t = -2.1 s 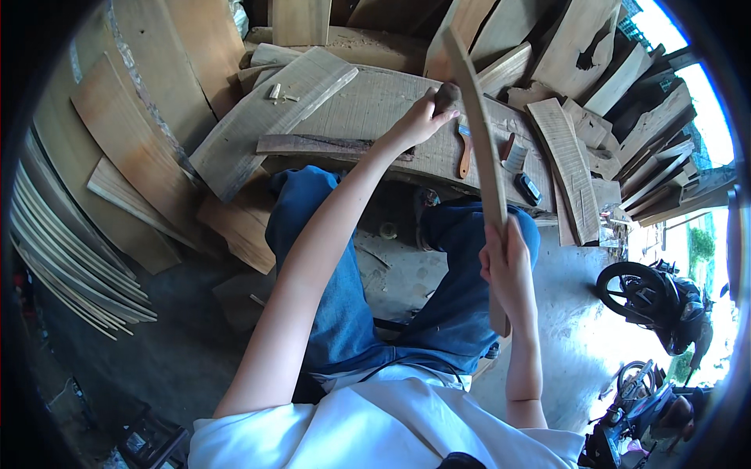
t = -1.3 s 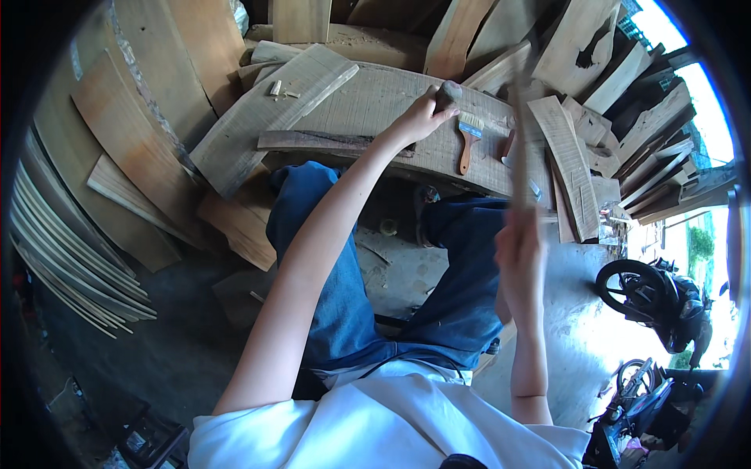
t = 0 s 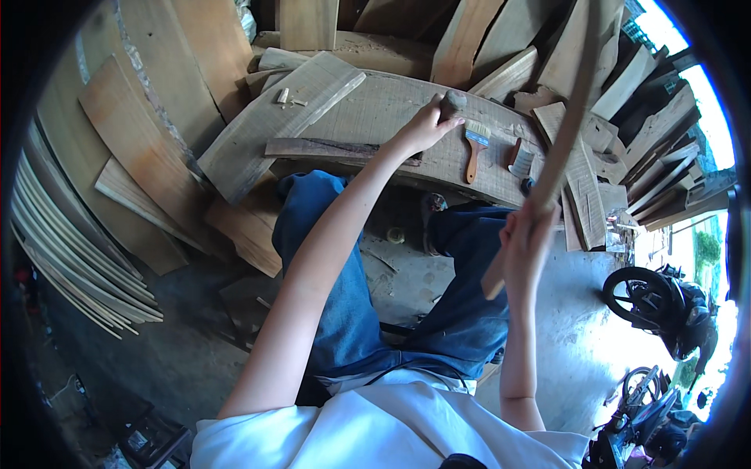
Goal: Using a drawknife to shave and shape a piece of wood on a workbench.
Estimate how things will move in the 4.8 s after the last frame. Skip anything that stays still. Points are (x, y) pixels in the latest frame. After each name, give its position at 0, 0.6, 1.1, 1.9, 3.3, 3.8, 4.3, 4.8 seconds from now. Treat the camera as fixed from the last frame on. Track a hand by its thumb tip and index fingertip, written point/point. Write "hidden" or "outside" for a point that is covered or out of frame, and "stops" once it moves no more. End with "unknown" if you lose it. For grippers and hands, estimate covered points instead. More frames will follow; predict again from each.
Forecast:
wood-handled chisel: (447, 111) (443, 111) (432, 117) (410, 106) (441, 118) (436, 118) (432, 114) (425, 115)
long narrow pale wooden stick: (561, 152) (449, 144) stops
thick rough-edged brown wooden plank: hidden hidden (473, 336) (473, 336) (478, 304) (470, 310) (471, 314) (463, 305)
left hand: (464, 122)/(451, 104) (460, 123)/(452, 119) (444, 112)/(442, 107) (420, 86)/(416, 85) (454, 116)/(447, 112) (445, 108)/(439, 104) (444, 105)/(438, 101) (437, 107)/(432, 104)
right hand: (524, 204)/(524, 204) (436, 174)/(464, 151) (567, 309)/(571, 302) (443, 333)/(435, 350) (458, 317)/(483, 315) (446, 326)/(482, 328) (475, 339)/(482, 346) (443, 321)/(447, 333)

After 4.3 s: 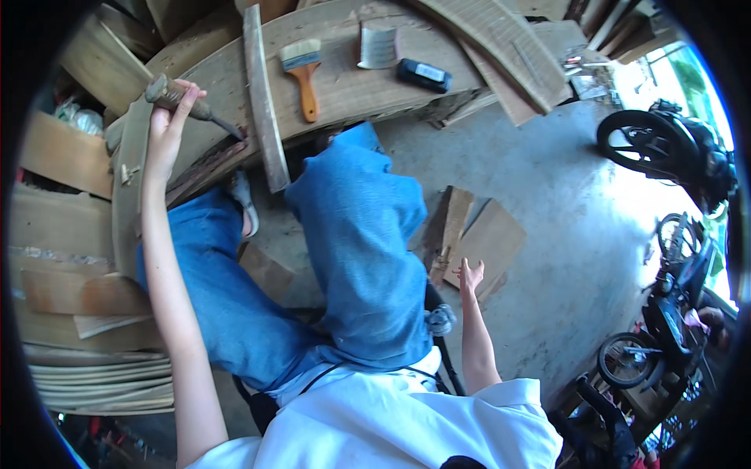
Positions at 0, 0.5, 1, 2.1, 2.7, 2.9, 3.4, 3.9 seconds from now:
wood-handled chisel: (194, 108) (184, 119) (195, 113) (223, 71) (213, 83) (211, 91) (217, 77) (216, 78)
thick rough-edged brown wooden plank: (447, 231) (435, 225) (450, 230) (593, 198) (164, 42) (237, 146) (251, 127) (249, 121)
left hand: (192, 90)/(194, 87) (183, 103)/(187, 99) (183, 96)/(190, 87) (239, 74)/(231, 63) (227, 85)/(218, 75) (222, 86)/(211, 76) (231, 83)/(220, 72) (226, 84)/(216, 71)
right hand: (462, 259)/(476, 260) (416, 255)/(432, 261) (415, 261)/(450, 262) (580, 307)/(567, 263) (254, 387)/(196, 219) (277, 311)/(253, 226) (282, 278)/(261, 211) (266, 289)/(249, 208)

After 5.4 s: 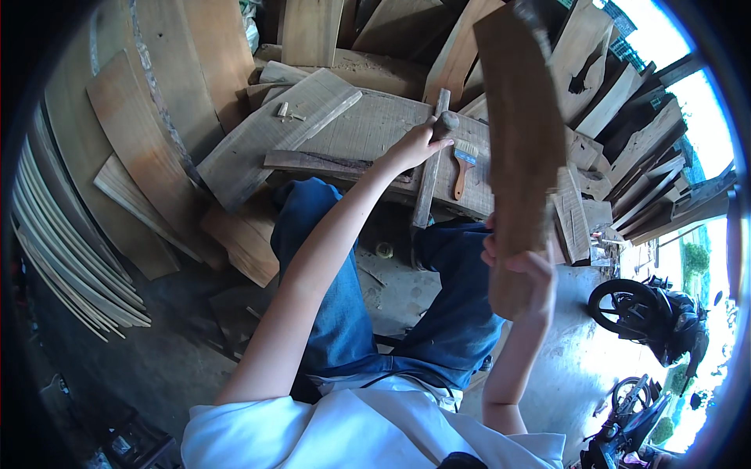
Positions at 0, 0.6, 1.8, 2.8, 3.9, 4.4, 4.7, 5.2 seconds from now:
wood-handled chisel: (441, 130) (441, 130) (435, 128) (378, 114) (438, 128) (447, 146) (451, 145) (455, 146)
thick rough-edged brown wooden plank: (522, 158) (495, 170) (473, 178) (512, 341) hidden hidden hidden hidden
left hand: (450, 142)/(440, 127) (447, 144)/(440, 126) (447, 142)/(436, 123) (370, 88)/(367, 94) (438, 133)/(432, 126) (385, 185)/(387, 152) (358, 188)/(364, 160) (361, 157)/(372, 137)
right hand: (516, 259)/(504, 215) (496, 250)/(489, 210) (484, 251)/(478, 217) (508, 348)/(517, 335) (433, 140)/(449, 104) (431, 151)/(445, 143) (435, 146)/(447, 150) (445, 142)/(455, 151)

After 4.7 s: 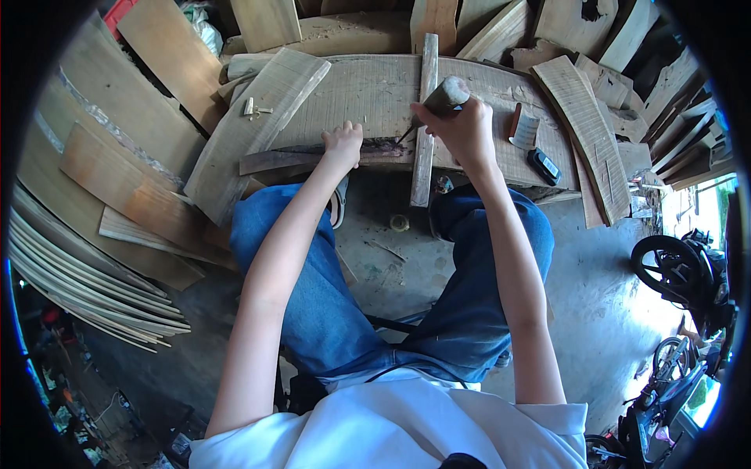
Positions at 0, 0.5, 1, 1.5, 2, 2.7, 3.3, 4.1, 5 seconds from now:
wood-handled chisel: (437, 104) (444, 104) (438, 113) (436, 123) (454, 102) (423, 106) (421, 93) (414, 91) (420, 101)
dark bark-edged wood strip: (320, 155) (321, 132) (315, 134) (318, 138) (322, 153) stops
left hand: (352, 165)/(353, 134) (346, 133)/(353, 107) (351, 134)/(351, 106) (354, 143)/(356, 113) (354, 156)/(360, 135) (353, 149)/(363, 140) (356, 144)/(363, 144) stops
right hand: (415, 111)/(433, 112) (428, 102)/(446, 110) (418, 109)/(438, 121) (420, 111)/(439, 126) (447, 96)/(462, 96) (414, 116)/(422, 102) (413, 62)/(419, 74) (392, 66)/(399, 75) (411, 69)/(418, 79)

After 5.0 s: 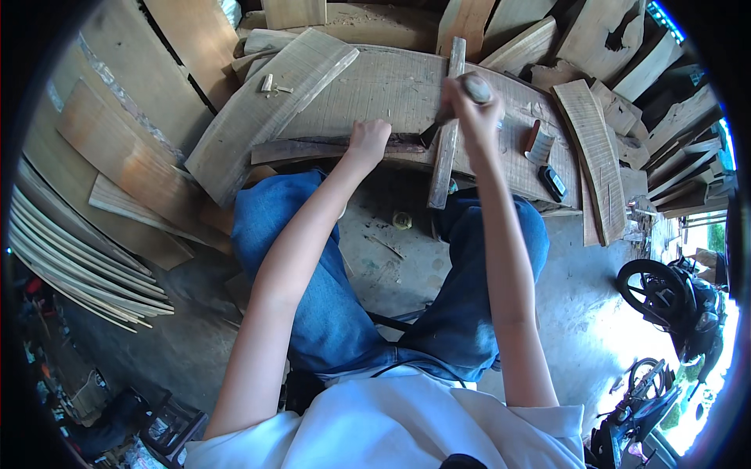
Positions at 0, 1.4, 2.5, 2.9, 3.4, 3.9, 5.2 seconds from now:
wood-handled chisel: (454, 106) (484, 94) (509, 115) (484, 104) (463, 104) (413, 119) (427, 130)
dark bark-edged wood strip: (337, 147) (333, 146) (392, 98) (383, 86) (366, 54) (378, 46) (430, 68)
left hand: (374, 138)/(380, 136) (371, 144)/(378, 134) (410, 95)/(386, 71) (397, 71)/(375, 70) (360, 45)/(345, 40) (376, 45)/(358, 36) (432, 76)/(425, 63)
right hand: (451, 73)/(455, 83) (475, 69)/(474, 81) (513, 84)/(511, 102) (511, 86)/(512, 88) (458, 96)/(466, 96) (408, 137)/(412, 113) (458, 68)/(460, 49)

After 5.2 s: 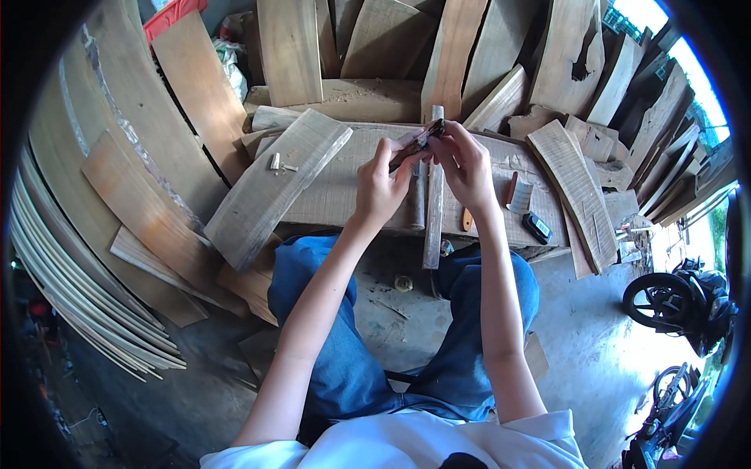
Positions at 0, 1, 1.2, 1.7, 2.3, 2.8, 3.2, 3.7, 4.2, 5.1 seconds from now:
dark bark-edged wood strip: (412, 148) (407, 129) (409, 126) (412, 131) (404, 134) (380, 157) (385, 158) (397, 152) (421, 154) (419, 171)
left hand: (414, 154)/(408, 144) (404, 137)/(393, 133) (403, 133)/(394, 129) (412, 140)/(404, 128) (403, 126)/(408, 112) (374, 91)/(368, 100) (388, 82)/(382, 94) (337, 90)/(377, 72) (268, 172)/(362, 120) (412, 215)/(405, 154)
right hand: (434, 145)/(434, 128) (424, 137)/(426, 127) (425, 136)/(429, 128) (430, 136)/(435, 130) (407, 141)/(414, 125) (377, 119)/(394, 107) (386, 114)/(406, 107) (408, 111)/(428, 108) (449, 139)/(464, 130) (449, 169)/(469, 158)

